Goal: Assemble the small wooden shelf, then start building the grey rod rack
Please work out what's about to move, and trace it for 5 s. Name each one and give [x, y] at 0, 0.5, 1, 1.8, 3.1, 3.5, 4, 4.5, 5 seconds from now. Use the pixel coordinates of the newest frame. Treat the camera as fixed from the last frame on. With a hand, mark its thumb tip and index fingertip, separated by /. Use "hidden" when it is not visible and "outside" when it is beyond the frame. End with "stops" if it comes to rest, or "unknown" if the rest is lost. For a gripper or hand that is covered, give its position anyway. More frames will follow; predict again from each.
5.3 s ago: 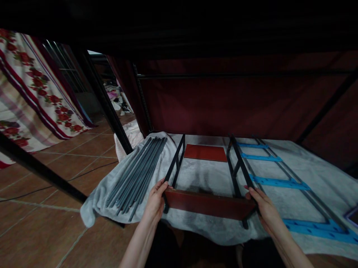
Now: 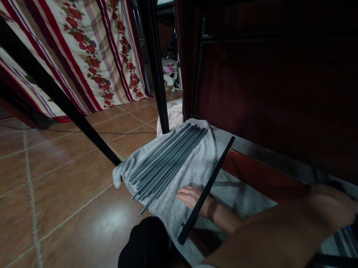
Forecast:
small wooden shelf with black metal frame: hidden [251, 216] [256, 213] [266, 207] [266, 207] [272, 210] [285, 214] [298, 216] [294, 216]

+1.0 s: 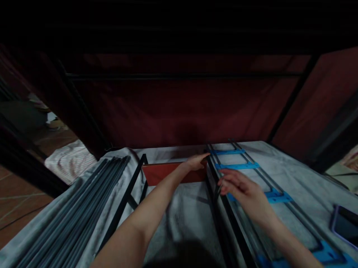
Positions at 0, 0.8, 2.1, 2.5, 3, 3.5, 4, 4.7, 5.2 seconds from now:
small wooden shelf with black metal frame: [181, 208] [178, 199] [178, 200] [180, 199] [183, 196] [186, 193] [185, 194] stops
small dark screw: [219, 191] hidden [212, 158] [213, 159] [212, 158] [211, 159] [211, 159] hidden hidden
right hand: [224, 186]/[219, 181] [218, 159]/[216, 159] [215, 160]/[213, 160] [216, 161]/[214, 160] [214, 160]/[212, 159] [213, 160]/[211, 160] [214, 161]/[211, 161] [213, 161]/[211, 161] [212, 160]/[210, 163]

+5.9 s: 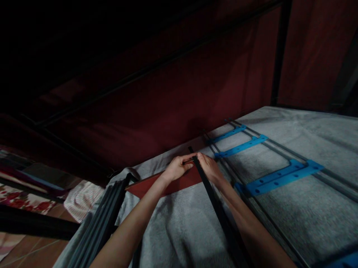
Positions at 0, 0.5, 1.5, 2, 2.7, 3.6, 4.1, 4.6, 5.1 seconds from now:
small wooden shelf with black metal frame: [165, 220] [166, 221] [169, 222] [169, 222] [170, 224] [169, 229] [169, 237] [168, 236] [166, 230]
right hand: [199, 155]/[195, 161] [200, 156]/[199, 161] [198, 157]/[199, 164] [198, 158]/[199, 163] [198, 156]/[196, 162] [209, 154]/[205, 163] [247, 233]/[227, 239] [226, 229]/[214, 240] [199, 160]/[199, 157]

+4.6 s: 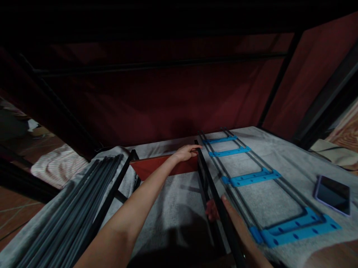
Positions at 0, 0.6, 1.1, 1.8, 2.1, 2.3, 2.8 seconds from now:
small wooden shelf with black metal frame: [165, 205] [164, 200] [165, 196] stops
right hand: [221, 196]/[209, 205] [203, 151]/[201, 150] [203, 150]/[201, 152] stops

